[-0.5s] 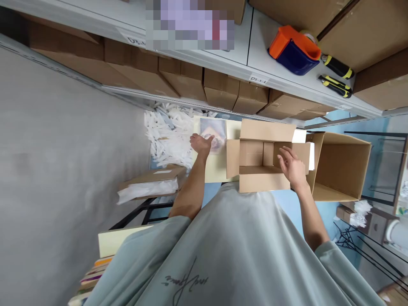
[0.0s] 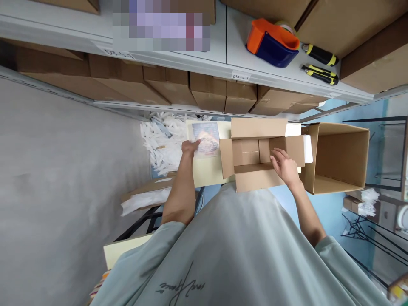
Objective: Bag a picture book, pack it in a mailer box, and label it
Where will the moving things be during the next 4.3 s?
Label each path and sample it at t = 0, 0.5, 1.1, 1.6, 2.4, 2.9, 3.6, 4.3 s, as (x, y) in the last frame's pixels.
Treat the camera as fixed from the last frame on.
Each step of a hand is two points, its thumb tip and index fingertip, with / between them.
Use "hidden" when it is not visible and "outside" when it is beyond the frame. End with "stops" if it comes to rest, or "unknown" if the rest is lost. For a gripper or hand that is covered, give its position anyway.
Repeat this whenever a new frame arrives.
brown cardboard mailer box: (258, 153) (260, 152) (260, 154) (260, 154) (262, 153) (255, 151) (251, 145) (253, 149)
bagged picture book: (201, 131) (190, 121) (286, 155) (265, 158) (277, 159) (277, 159) (277, 159) hidden
right hand: (272, 156)/(270, 152) (273, 156)/(269, 152) (280, 153)/(273, 144) (265, 152)/(262, 151) (295, 155)/(298, 163) (275, 174)/(271, 160) (271, 153)/(281, 130) (277, 150)/(275, 149)

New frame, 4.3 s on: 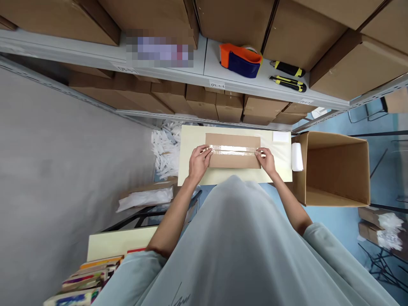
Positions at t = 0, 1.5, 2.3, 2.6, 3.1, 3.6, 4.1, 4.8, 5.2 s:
orange and blue tape dispenser: (241, 60) (234, 92) (214, 167) (208, 167) (224, 163) (232, 149) (232, 149) (236, 150) (263, 151)
left hand: (211, 153)/(213, 150) (227, 117)/(226, 109) (193, 161)/(194, 158) (186, 161)/(189, 163) (184, 151)/(186, 154) (194, 149)/(196, 154) (196, 149)/(198, 153) (210, 152)/(208, 149) (209, 150)/(207, 149)
right hand: (256, 152)/(256, 152) (230, 103)/(230, 95) (218, 182)/(221, 174) (211, 182)/(218, 174) (222, 171)/(235, 173) (230, 155)/(245, 156) (229, 153)/(243, 157) (232, 156)/(244, 160) (264, 156)/(268, 159)

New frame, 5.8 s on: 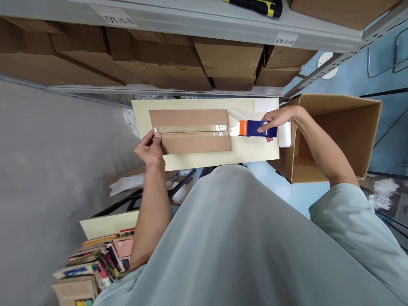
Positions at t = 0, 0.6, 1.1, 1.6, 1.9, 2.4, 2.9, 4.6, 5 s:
brown cardboard mailer box: (191, 131) (191, 131) (191, 131) (191, 131) (191, 131) (191, 131) (191, 131) (176, 127) (183, 130)
orange and blue tape dispenser: (257, 128) (255, 128) (243, 107) (225, 74) outside outside stops
left hand: (158, 134)/(154, 130) (157, 135)/(153, 131) (157, 135)/(154, 131) (206, 99)/(213, 80) (151, 0)/outside (143, 100)/(135, 79) (163, 133)/(158, 130) (145, 132)/(132, 122) (166, 158)/(157, 154)

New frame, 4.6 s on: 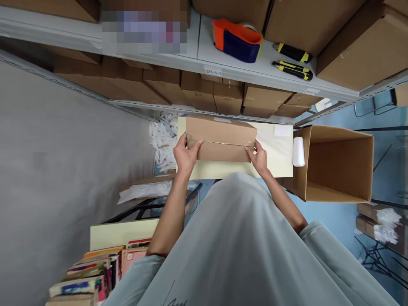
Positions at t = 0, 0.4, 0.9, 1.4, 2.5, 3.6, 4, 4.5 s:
orange and blue tape dispenser: (238, 41) (238, 41) (238, 41) (238, 41) (238, 41) (273, 148) (263, 181) (268, 203)
left hand: (201, 142)/(192, 134) (200, 166)/(194, 161) (185, 157)/(188, 151) (195, 149)/(194, 143) (245, 124)/(251, 115) (271, 168)/(268, 163) (254, 208)/(254, 198) (262, 225)/(262, 221)
right hand: (246, 147)/(249, 140) (245, 162)/(246, 159) (251, 159)/(249, 156) (245, 154)/(243, 152) (263, 105)/(256, 99) (279, 168)/(266, 155) (264, 206)/(260, 193) (271, 219)/(269, 211)

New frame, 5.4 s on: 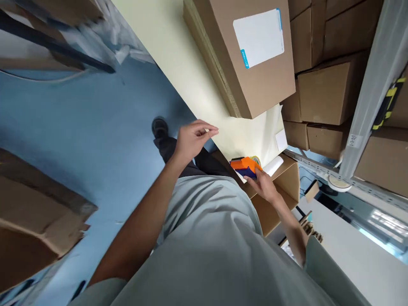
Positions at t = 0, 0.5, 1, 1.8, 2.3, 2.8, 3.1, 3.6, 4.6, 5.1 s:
brown cardboard mailer box: (245, 47) (245, 47) (245, 47) (247, 46) (247, 46) (247, 53) (243, 53) (231, 70) (235, 55) (233, 63)
orange and blue tape dispenser: (246, 167) (251, 144) (249, 143) (247, 147) (218, 138) (234, 155) (244, 156) (225, 133) (226, 146) (237, 131)
left hand: (219, 129)/(216, 131) (227, 102)/(224, 101) (229, 97)/(226, 98) unknown
right hand: (243, 176)/(249, 177) (242, 151)/(248, 152) (241, 148)/(246, 147) (239, 150)/(244, 150) (220, 147)/(215, 143) (238, 165)/(234, 157) (247, 164)/(248, 160) (238, 145)/(232, 139) (234, 156)/(230, 146) (246, 143)/(243, 134)

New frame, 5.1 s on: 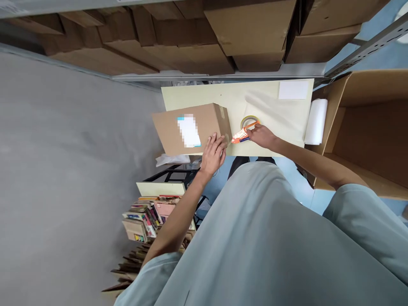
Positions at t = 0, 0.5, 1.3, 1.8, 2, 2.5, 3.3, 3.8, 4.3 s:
brown cardboard mailer box: (193, 131) (193, 132) (194, 130) (194, 135) (194, 134) (196, 133) (199, 131) (161, 140) (161, 140)
orange and blue tape dispenser: (246, 131) (248, 137) (266, 118) (247, 135) (248, 135) (253, 141) (251, 100) (154, 6) outside
left hand: (226, 150)/(228, 145) (224, 110)/(221, 102) (227, 148)/(233, 142) (216, 142)/(214, 132) (211, 100)/(207, 94) (228, 126)/(233, 123) (241, 141)/(244, 137) (166, 80)/(143, 36) (128, 26)/outside
right hand: (253, 136)/(248, 131) (255, 141)/(251, 137) (273, 123)/(271, 121) (256, 138)/(250, 135) (257, 137)/(252, 134) (261, 142)/(255, 139) (248, 103)/(253, 102) (163, 40)/(186, 11) outside

